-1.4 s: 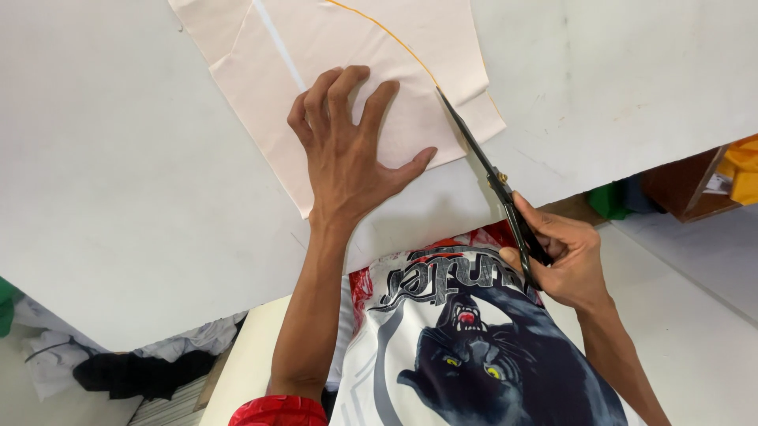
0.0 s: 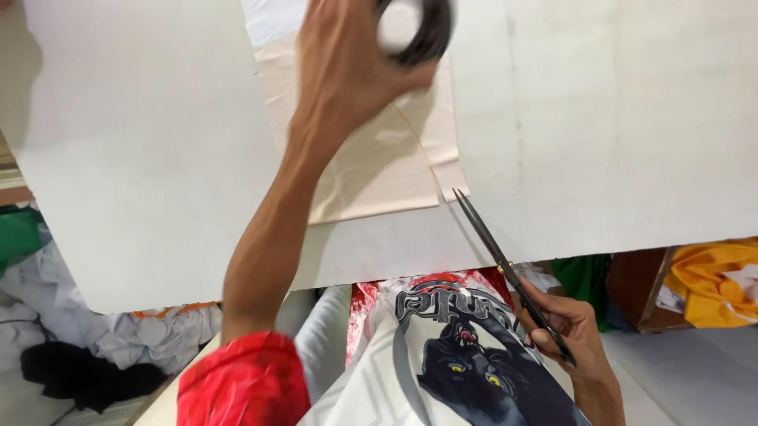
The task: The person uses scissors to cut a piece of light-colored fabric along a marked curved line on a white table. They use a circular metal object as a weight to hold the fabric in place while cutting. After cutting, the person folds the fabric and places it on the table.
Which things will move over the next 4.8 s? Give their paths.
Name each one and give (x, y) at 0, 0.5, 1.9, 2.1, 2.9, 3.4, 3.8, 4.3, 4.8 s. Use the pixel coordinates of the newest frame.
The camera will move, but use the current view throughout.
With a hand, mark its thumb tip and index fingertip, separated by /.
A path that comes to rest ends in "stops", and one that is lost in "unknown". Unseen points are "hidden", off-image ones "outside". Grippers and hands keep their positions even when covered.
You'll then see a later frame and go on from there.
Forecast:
black tailor's scissors: (506, 267) (487, 252) (467, 228) (467, 220) (466, 204) (469, 195) (471, 193) (468, 182) (466, 171)
right hand: (530, 331)/(520, 277) (509, 317)/(502, 265) (470, 287)/(481, 239) (470, 279)/(480, 234) (470, 264)/(483, 216) (477, 254)/(488, 207) (480, 252)/(490, 204) (480, 242)/(486, 192) (480, 231)/(483, 182)

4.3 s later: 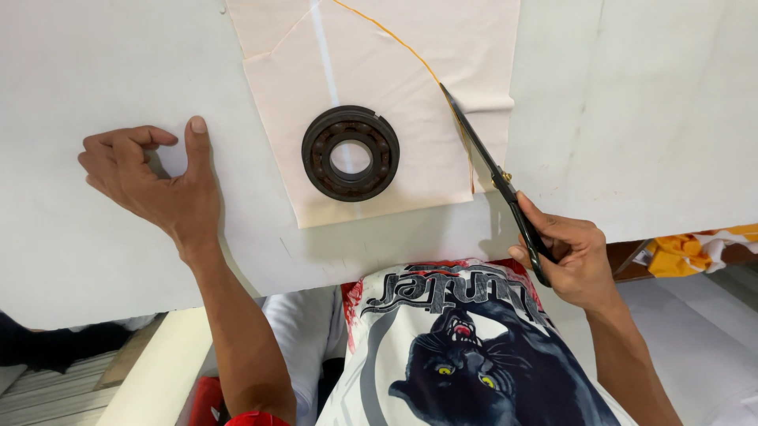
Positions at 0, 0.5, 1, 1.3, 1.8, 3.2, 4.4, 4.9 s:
black tailor's scissors: (501, 180) (500, 167) (500, 154) (503, 149) (508, 135) (495, 101) (483, 78) (465, 65)
right hand: (511, 251)/(522, 196) (512, 239)/(521, 184) (518, 223)/(521, 167) (522, 222)/(526, 161) (534, 206)/(534, 146) (531, 179)/(525, 108) (524, 155)/(513, 82) (509, 146)/(496, 71)

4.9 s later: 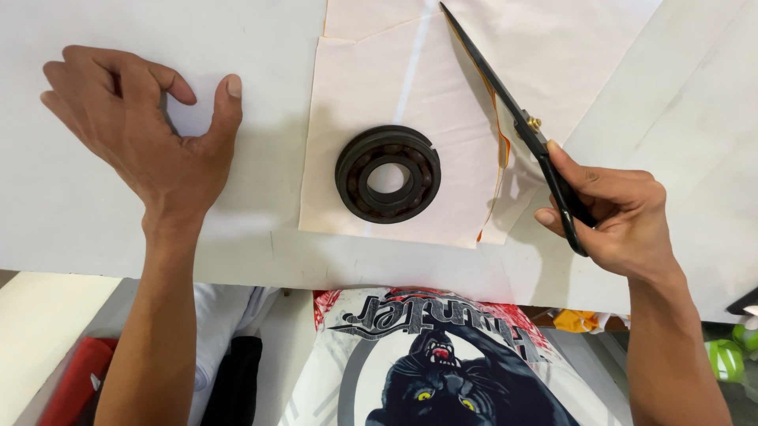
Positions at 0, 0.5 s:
black tailor's scissors: (528, 128) (524, 111)

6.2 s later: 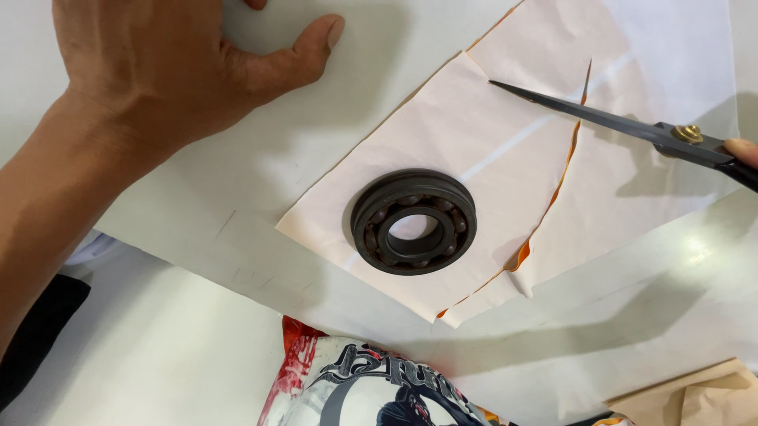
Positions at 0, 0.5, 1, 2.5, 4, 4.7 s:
black tailor's scissors: hidden hidden (636, 205) (561, 210) (657, 200) (584, 337)
pale pink and white fabric offcut: (651, 83) (651, 83) (651, 83) (651, 83) (701, 230) (619, 350)

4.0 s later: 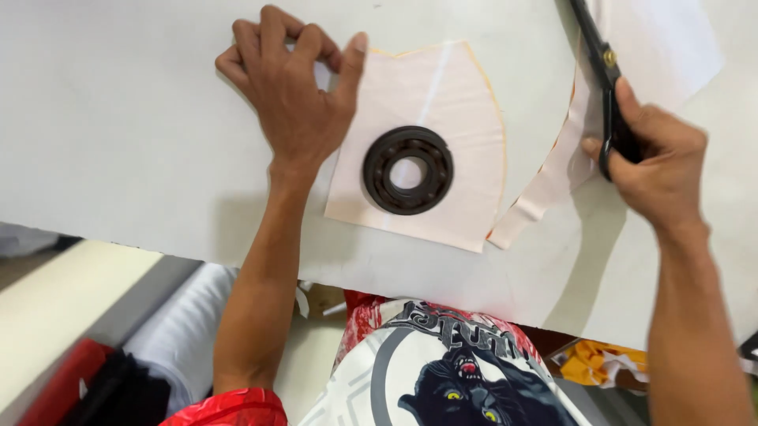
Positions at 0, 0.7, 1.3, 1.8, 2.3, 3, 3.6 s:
black tailor's scissors: (606, 62) (657, 215) (655, 216) (655, 216) (655, 216) (655, 216) (667, 188)
dark metal ring bearing: (407, 170) (407, 170) (412, 178) (413, 163) (362, 107) (361, 115) (361, 115)
curved pale pink fabric piece: (420, 148) (420, 148) (420, 148) (438, 153) (492, 238) outside outside
pale pink and white fabric offcut: (640, 59) (694, 207) (691, 207) (691, 207) (691, 207) (691, 207) (719, 175)
left hand: (364, 35)/(334, 67) (376, 159)/(352, 154) (434, 239)/(442, 157) (437, 219)/(427, 136) (383, 157)/(371, 71) (600, 266)/(645, 229) (665, 293)/(713, 260)
right hand: (590, 143)/(618, 85) (621, 264)/(660, 241) (555, 254)/(590, 241) (457, 217)/(474, 217) (529, 286)/(532, 289) outside outside

